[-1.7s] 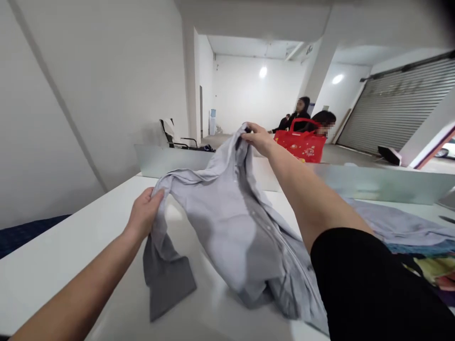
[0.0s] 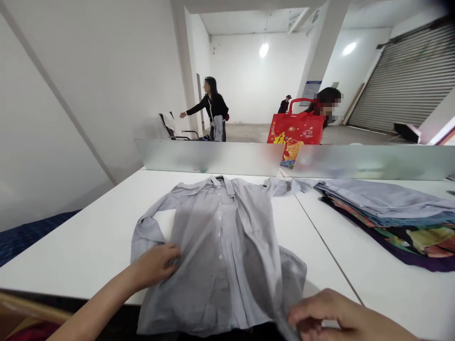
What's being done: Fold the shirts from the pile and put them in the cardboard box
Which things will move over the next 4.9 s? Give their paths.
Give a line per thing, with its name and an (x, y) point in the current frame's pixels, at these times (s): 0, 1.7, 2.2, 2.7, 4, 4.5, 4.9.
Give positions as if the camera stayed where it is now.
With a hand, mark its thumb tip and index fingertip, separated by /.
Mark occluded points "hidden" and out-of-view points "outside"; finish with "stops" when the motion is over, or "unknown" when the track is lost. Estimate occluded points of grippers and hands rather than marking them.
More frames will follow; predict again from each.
light gray button-up shirt: (222, 237) (231, 229) (232, 233) (234, 234) (232, 239) stops
left hand: (172, 262)/(180, 263) (222, 172)/(221, 170) (223, 206)/(222, 199) (218, 212)/(217, 208) (209, 319)/(223, 303) (224, 310)/(231, 313) (228, 326)/(230, 330)
right hand: (312, 320)/(300, 315) (263, 178)/(262, 176) (275, 205)/(273, 199) (286, 212)/(286, 207) (300, 326)/(284, 307) (288, 335)/(280, 303) (294, 312)/(290, 315)

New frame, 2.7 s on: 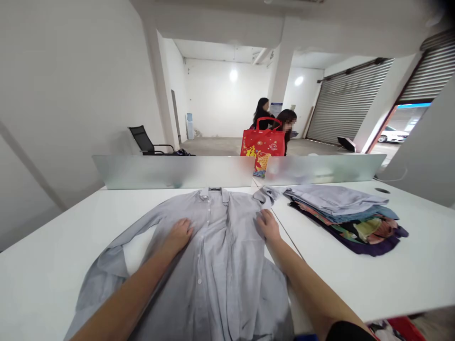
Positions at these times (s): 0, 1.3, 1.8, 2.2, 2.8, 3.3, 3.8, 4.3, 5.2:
left hand: (191, 229)/(192, 225) outside/(197, 337) outside outside (218, 320)/(224, 304) (221, 284)/(231, 274) (201, 229)/(201, 222) (198, 226)/(200, 222) (195, 228)/(197, 222)
right hand: (259, 219)/(258, 215) (278, 339)/(262, 323) outside/(257, 319) (270, 326)/(266, 330) (259, 253)/(260, 247) (269, 221)/(267, 219) (220, 200)/(223, 201) (224, 188)/(223, 190) (292, 301)/(283, 283)

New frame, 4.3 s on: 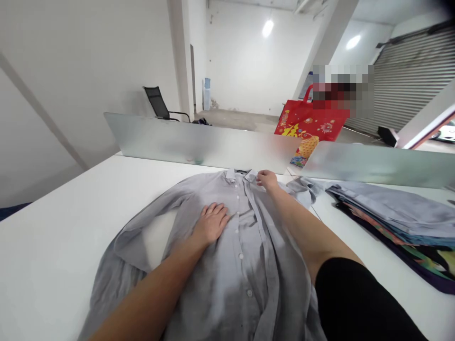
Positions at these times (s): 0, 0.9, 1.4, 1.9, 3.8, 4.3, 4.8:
light gray button-up shirt: (240, 246) (239, 254) (239, 255) (249, 253) (263, 269) (265, 272) (261, 260)
left hand: (228, 217)/(229, 211) (223, 218)/(225, 210) (251, 199)/(252, 191) (250, 198)/(250, 189) unknown
right hand: (259, 174)/(259, 176) outside/(345, 318) outside/(341, 312) unknown

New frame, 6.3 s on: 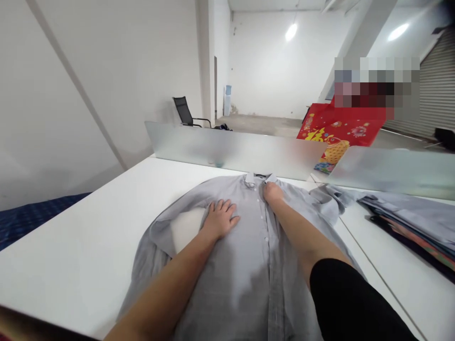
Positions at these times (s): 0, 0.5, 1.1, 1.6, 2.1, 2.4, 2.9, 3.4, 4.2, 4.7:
light gray button-up shirt: (263, 251) (265, 254) (267, 268) (278, 281) (279, 285) (276, 279) (278, 280) (276, 282) (268, 274) (270, 276)
left hand: (238, 218)/(236, 206) (237, 218)/(235, 206) (248, 252)/(247, 245) outside outside outside outside outside (175, 333)/(167, 330) outside
right hand: (266, 186)/(267, 187) (260, 192)/(258, 193) outside outside unknown

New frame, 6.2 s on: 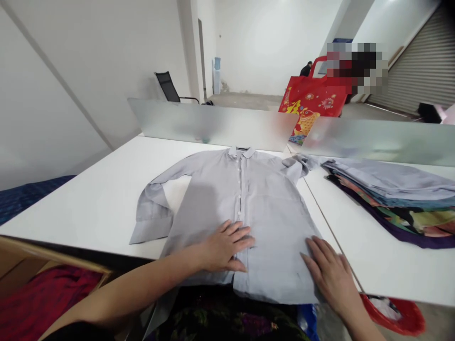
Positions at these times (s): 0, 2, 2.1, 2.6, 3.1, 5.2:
light gray button-up shirt: (240, 216) (239, 209) stops
left hand: (244, 265)/(252, 237) (256, 186)/(257, 178) (256, 186)/(257, 178) (243, 187)/(243, 185) (202, 179)/(208, 180) (214, 162)/(215, 161)
right hand: (306, 259)/(306, 242) (347, 154)/(338, 152) (323, 149)/(321, 148) (272, 178)/(273, 176) (292, 185)/(284, 185) (252, 181)/(251, 176)

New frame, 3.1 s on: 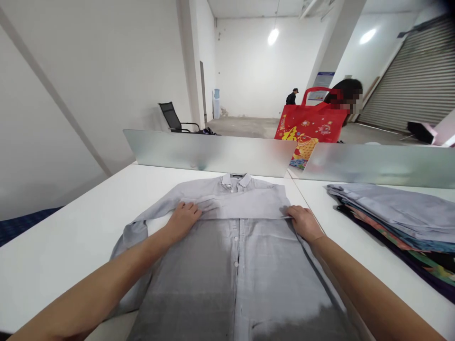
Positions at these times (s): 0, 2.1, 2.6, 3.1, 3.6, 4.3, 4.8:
light gray button-up shirt: (237, 248) (237, 253) (238, 248) (242, 235) (239, 254) stops
left hand: (192, 215)/(200, 215) (207, 195)/(208, 193) (216, 212)/(221, 208) (216, 209)/(218, 206) (204, 208)/(207, 206) (192, 219)/(198, 210) (123, 338)/(117, 323)
right hand: (297, 219)/(288, 218) (251, 216)/(249, 209) (270, 204)/(271, 194) unknown

